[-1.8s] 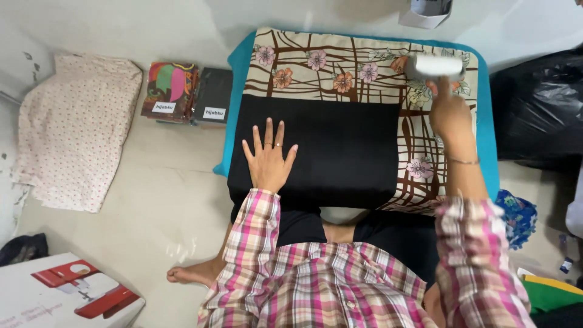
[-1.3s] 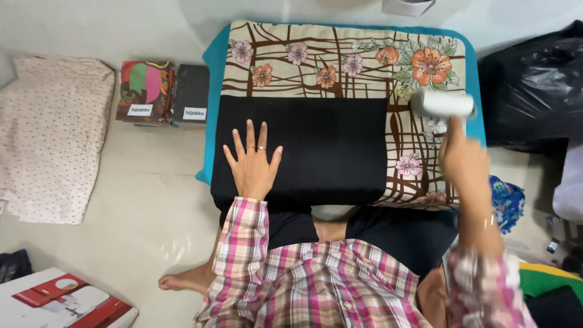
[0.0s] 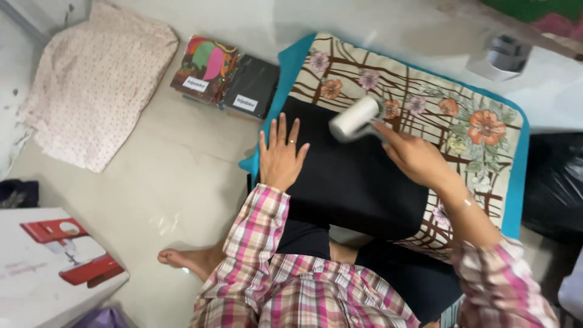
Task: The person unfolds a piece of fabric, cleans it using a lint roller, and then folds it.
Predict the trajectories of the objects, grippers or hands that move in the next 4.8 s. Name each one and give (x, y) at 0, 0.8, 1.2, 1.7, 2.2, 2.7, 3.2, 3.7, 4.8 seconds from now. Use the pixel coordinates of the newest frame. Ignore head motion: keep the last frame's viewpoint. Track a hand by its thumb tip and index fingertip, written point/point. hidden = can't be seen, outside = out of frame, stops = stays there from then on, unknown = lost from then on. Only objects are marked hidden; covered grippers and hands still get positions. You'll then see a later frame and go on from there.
white lint roller with gray handle: (356, 119) (348, 110) (331, 39) (331, 145) (330, 161) (398, 62) (447, 149) (505, 153) outside
left hand: (308, 147)/(297, 121) (310, 144)/(296, 118) (309, 142)/(294, 117) (308, 139)/(291, 110) (306, 143)/(297, 113) (313, 147)/(305, 120) stops
right hand: (388, 147)/(376, 123) (368, 137)/(366, 117) (345, 61)/(346, 46) (358, 166)/(349, 146) (346, 196)/(341, 169) (394, 93)/(404, 72) (443, 180)/(451, 159) (486, 180)/(499, 163) outside

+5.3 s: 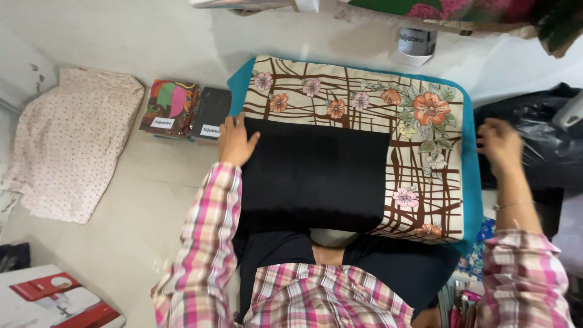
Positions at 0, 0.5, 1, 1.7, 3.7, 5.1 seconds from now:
black and floral fabric: (348, 149) (351, 146) (350, 148) (348, 193) (369, 160) (341, 149)
left hand: (256, 135)/(241, 114) (256, 92)/(250, 87) (249, 89)/(247, 79) (241, 156)/(239, 168) (207, 58)/(196, 50) (241, 87)/(229, 77)
right hand: (487, 129)/(488, 120) (447, 114)/(458, 117) (484, 118)/(489, 116) (472, 222)/(469, 215) outside/(542, 89) (452, 113)/(459, 97)

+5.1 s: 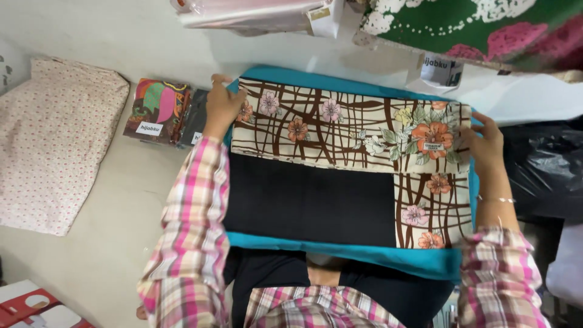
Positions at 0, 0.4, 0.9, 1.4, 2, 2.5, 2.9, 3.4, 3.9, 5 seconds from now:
white lint roller with gray handle: hidden hidden hidden hidden (264, 99) (275, 128) (304, 86) (347, 93) (389, 116) (439, 192)
left hand: (243, 92)/(229, 81) (235, 138)/(223, 120) (259, 150)/(245, 128) (271, 158)/(261, 135) (273, 159)/(248, 134) (271, 156)/(247, 131) (270, 156)/(253, 132) (268, 156)/(250, 132) (267, 157)/(247, 133) (258, 158)/(241, 135)
right hand: (465, 130)/(473, 113) (460, 161)/(463, 151) unknown

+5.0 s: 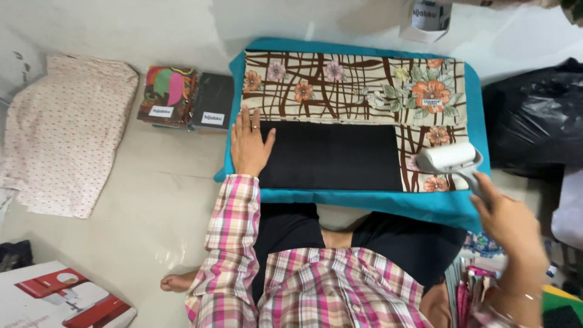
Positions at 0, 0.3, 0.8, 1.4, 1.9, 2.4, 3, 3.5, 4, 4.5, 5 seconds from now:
white lint roller with gray handle: (451, 158) (428, 153) (296, 141) (308, 165) (280, 160) (277, 121) (280, 126) (311, 142) (318, 163) (329, 170) (352, 159)
left hand: (273, 131)/(255, 109) (261, 143)/(243, 123) (249, 152)/(238, 132) (237, 158)/(233, 132) (237, 138)/(235, 119) (228, 125)/(240, 105) (239, 127)/(253, 108) (257, 126)/(272, 113) (263, 126)/(274, 117) (273, 128)/(275, 115) (293, 144)/(287, 119)
right hand: (475, 201)/(479, 173) (475, 185)/(464, 157) (339, 150)/(322, 134) (347, 193)/(336, 171) (287, 203)/(292, 174) (280, 162)/(285, 136) (285, 169)/(288, 141) (308, 185)/(320, 159) (318, 210)/(327, 180) (330, 218)/(340, 187) (349, 203)/(362, 176)

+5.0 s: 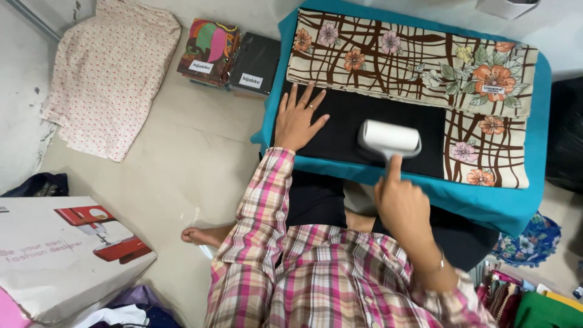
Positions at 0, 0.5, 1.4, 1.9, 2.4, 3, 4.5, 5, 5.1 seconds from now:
white lint roller with gray handle: (391, 138) (403, 127) (454, 149) (484, 166) (515, 161) (480, 74) (516, 62) (513, 94) (481, 54)
right hand: (381, 183)/(399, 157) (394, 171)/(410, 148) (455, 191)/(465, 169) (486, 213)/(496, 191) (507, 205)/(521, 187) (474, 111)/(483, 95) (507, 100)/(519, 82) (505, 124)/(514, 114) (476, 92)/(484, 79)

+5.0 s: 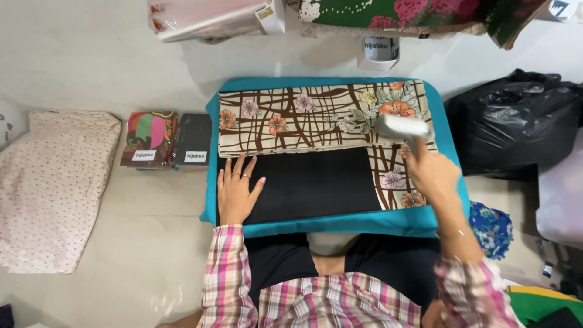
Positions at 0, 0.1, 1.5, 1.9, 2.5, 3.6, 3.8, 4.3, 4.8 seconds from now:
white lint roller with gray handle: (404, 128) (371, 103) (319, 100) (298, 139) (272, 138) (239, 119) (248, 143) (274, 136) (311, 97)
left hand: (264, 180)/(255, 159) (264, 180)/(255, 159) (264, 183)/(254, 162) (249, 171)/(231, 155) (224, 147)/(222, 149) (230, 149)/(224, 148) (230, 149)/(226, 147) (233, 150)/(233, 152) (241, 149)/(233, 139)
right hand: (407, 153)/(413, 142) (377, 132)/(381, 120) (321, 130)/(326, 110) (306, 176)/(311, 152) (281, 174)/(285, 150) (250, 153)/(250, 132) (259, 176)/(262, 154) (287, 171)/(288, 148) (320, 128)/(323, 107)

